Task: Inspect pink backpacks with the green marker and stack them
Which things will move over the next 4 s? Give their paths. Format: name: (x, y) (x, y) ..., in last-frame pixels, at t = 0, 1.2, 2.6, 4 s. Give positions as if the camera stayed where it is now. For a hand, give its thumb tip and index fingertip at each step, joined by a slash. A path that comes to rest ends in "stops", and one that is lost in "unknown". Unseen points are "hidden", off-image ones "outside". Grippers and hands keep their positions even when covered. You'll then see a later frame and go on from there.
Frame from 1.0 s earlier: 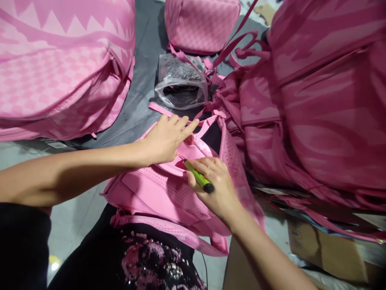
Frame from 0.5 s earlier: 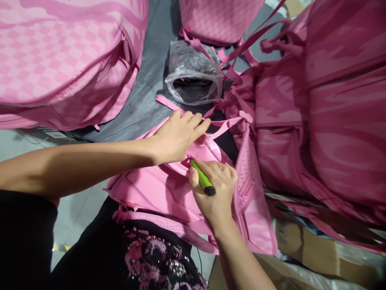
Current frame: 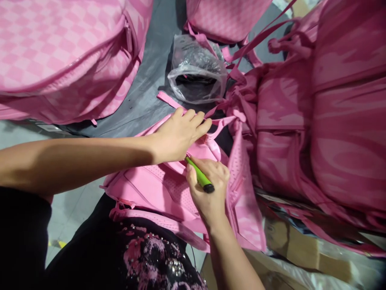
green marker: (200, 174) (188, 174) (178, 160) hidden
pink patterned backpack: (181, 185) (195, 191) (187, 186) (190, 133)
left hand: (189, 145)/(211, 121) (159, 141)/(193, 115) (158, 136)/(190, 115) (149, 131)/(184, 109)
right hand: (192, 167)/(190, 161) (180, 167)/(178, 159) (171, 160)/(171, 158) (189, 75)/(185, 74)

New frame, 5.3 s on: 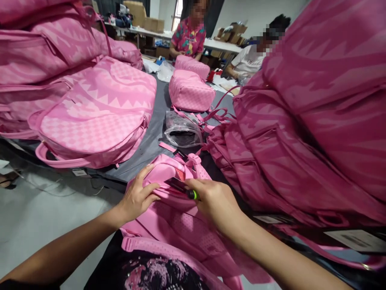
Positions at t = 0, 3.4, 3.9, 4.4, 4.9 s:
green marker: (192, 194) hidden (252, 177) (221, 225) (223, 219)
pink patterned backpack: (181, 217) (357, 114) stops
pink patterned backpack: (96, 113) (104, 105) outside (170, 203) (174, 202)
left hand: (155, 193)/(158, 189) (141, 120)/(134, 98) outside (116, 184)/(125, 181) (179, 186)/(172, 183)

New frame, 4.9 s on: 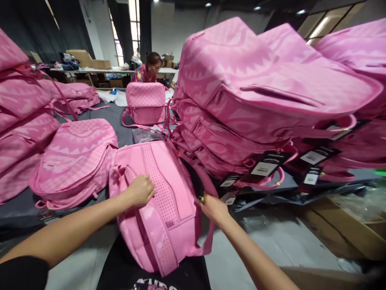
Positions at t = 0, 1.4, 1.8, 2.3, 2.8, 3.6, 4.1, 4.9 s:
green marker: (201, 199) (196, 191) (196, 173) (188, 172) (186, 171) (187, 167) (186, 183) (166, 211)
pink patterned backpack: (158, 201) (150, 196) (145, 191) (142, 186) (141, 182) (142, 181) (152, 191) (165, 216)
left hand: (159, 187)/(152, 188) (166, 177)/(160, 169) (170, 177)/(166, 178) (168, 174)/(166, 178) (169, 174)/(166, 176) (170, 174)/(167, 176) (167, 169)/(157, 163) (151, 182)/(154, 154)
right hand: (192, 198)/(194, 193) (188, 179)/(187, 178) (181, 171)/(184, 174) (175, 171)/(178, 172) (175, 170)/(177, 172) (175, 168)/(177, 171) (178, 175)/(179, 164) (158, 198)/(152, 193)

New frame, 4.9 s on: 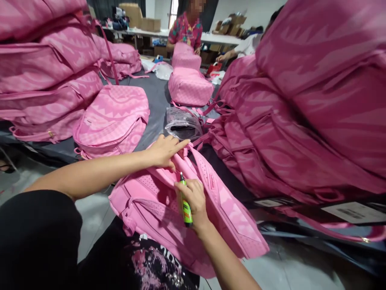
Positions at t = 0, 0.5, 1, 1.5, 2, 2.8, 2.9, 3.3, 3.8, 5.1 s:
green marker: (186, 203) (199, 189) (195, 175) (184, 172) (185, 172) (183, 172) (186, 175) (173, 172) (179, 173) (167, 166)
pink patterned backpack: (181, 205) (180, 199) (174, 193) (168, 186) (169, 185) (170, 189) (174, 191) (182, 196) (185, 194) (174, 193)
left hand: (175, 167)/(189, 139) (177, 168)/(194, 145) (174, 160)/(190, 143) (175, 159)/(189, 142) (175, 159)/(188, 142) (174, 160)/(187, 142) (168, 162)/(183, 141) (158, 162)/(178, 139) (155, 156)/(177, 141) (155, 156)/(174, 142)
right hand: (180, 187)/(176, 180) (187, 184)/(185, 177) (182, 174)/(181, 172) (178, 173)/(176, 167) (177, 171)/(176, 167) (178, 172)/(177, 169) (178, 172)/(177, 169) (165, 169)/(164, 163) (169, 171)/(168, 164) (163, 164)/(160, 164)

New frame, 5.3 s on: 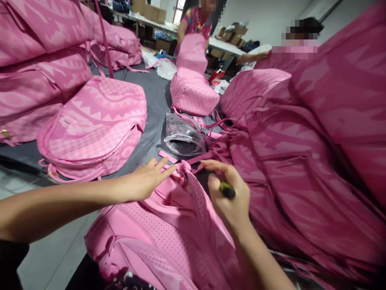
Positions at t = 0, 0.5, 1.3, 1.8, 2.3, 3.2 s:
green marker: (225, 188) hidden hidden hidden hidden (216, 185)
pink patterned backpack: (166, 234) (171, 190) (165, 201) (160, 215) (160, 213) (172, 261)
small black tag: hidden hidden hidden hidden (178, 152) (189, 175)
left hand: (145, 179)/(176, 167) (143, 181)/(173, 162) (142, 175)/(174, 160) (144, 176)/(172, 162) (144, 176)/(172, 162) (154, 192)/(160, 172)
right hand: (203, 175)/(197, 168) (184, 138)/(180, 134) (185, 145)/(185, 143) (185, 152)/(187, 149) (180, 153)/(182, 154) (190, 182)/(195, 185)

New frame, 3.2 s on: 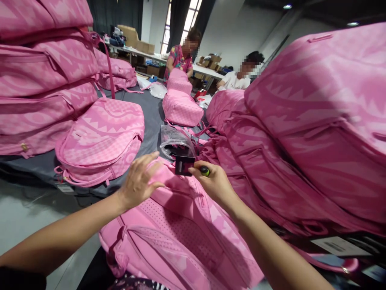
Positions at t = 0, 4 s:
pink patterned backpack: (178, 230) (319, 133)

